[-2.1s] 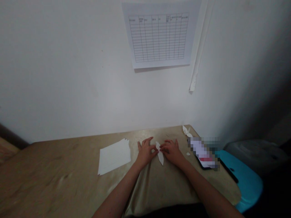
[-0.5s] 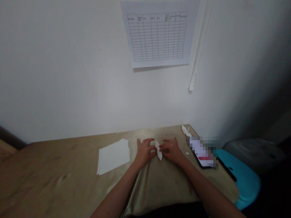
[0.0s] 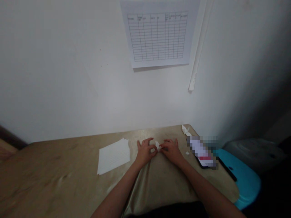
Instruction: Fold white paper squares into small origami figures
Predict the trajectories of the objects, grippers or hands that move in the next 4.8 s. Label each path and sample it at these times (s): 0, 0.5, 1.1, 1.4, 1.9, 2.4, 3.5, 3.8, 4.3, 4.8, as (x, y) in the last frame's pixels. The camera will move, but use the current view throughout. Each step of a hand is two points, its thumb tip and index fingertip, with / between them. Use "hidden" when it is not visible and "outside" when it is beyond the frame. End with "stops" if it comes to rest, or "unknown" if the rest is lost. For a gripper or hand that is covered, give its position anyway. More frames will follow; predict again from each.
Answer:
left hand: (157, 152)/(157, 150) (157, 151)/(156, 150) (156, 150)/(156, 149) (156, 150)/(156, 149) (156, 150)/(157, 148) (157, 150)/(158, 149) (157, 151)/(157, 142) (156, 150)/(155, 140) (157, 151)/(157, 148) (157, 151)/(156, 143)
right hand: (162, 149)/(159, 149) (161, 148)/(160, 149) (161, 148)/(160, 150) (161, 148)/(160, 150) (161, 147)/(160, 148) (160, 148)/(159, 148) (160, 149)/(158, 143) (161, 149)/(159, 142) (160, 149)/(160, 148) (160, 149)/(158, 143)

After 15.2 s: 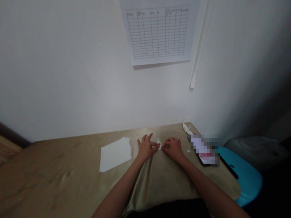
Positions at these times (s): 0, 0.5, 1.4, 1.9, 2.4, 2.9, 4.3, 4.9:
left hand: (159, 147)/(159, 145) (159, 147)/(159, 139) (157, 148)/(157, 142) (157, 148)/(157, 146) (158, 149)/(158, 147) stops
right hand: (162, 148)/(163, 149) (162, 147)/(163, 149) (162, 147)/(161, 142) (163, 147)/(162, 145) (164, 148)/(160, 148) stops

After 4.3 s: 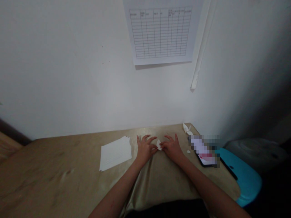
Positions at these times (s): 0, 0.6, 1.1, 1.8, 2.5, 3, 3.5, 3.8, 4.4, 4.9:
folded white origami paper: (159, 145) (159, 146) (159, 146) (159, 145) (159, 147) (160, 146) (160, 140) (159, 144) (160, 147) (160, 148)
left hand: (157, 150)/(158, 149) (157, 151)/(159, 148) (157, 150)/(158, 149) (156, 149)/(157, 148) (157, 151)/(157, 143) (157, 148)/(158, 142) (157, 147)/(158, 140) (156, 146)/(156, 139) (156, 147)/(155, 147) (158, 149)/(158, 144)
right hand: (163, 147)/(160, 149) (163, 148)/(160, 148) (163, 147)/(160, 148) (162, 145)/(161, 146) (162, 149)/(161, 144) (163, 147)/(160, 142) (166, 142)/(162, 137) (165, 144)/(160, 142) (165, 147)/(161, 147) (162, 147)/(160, 147)

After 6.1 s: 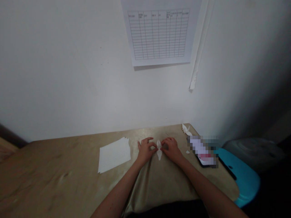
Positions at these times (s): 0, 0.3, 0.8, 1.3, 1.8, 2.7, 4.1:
right hand: (162, 148)/(161, 146) (162, 148)/(161, 148) (163, 150)/(161, 151) stops

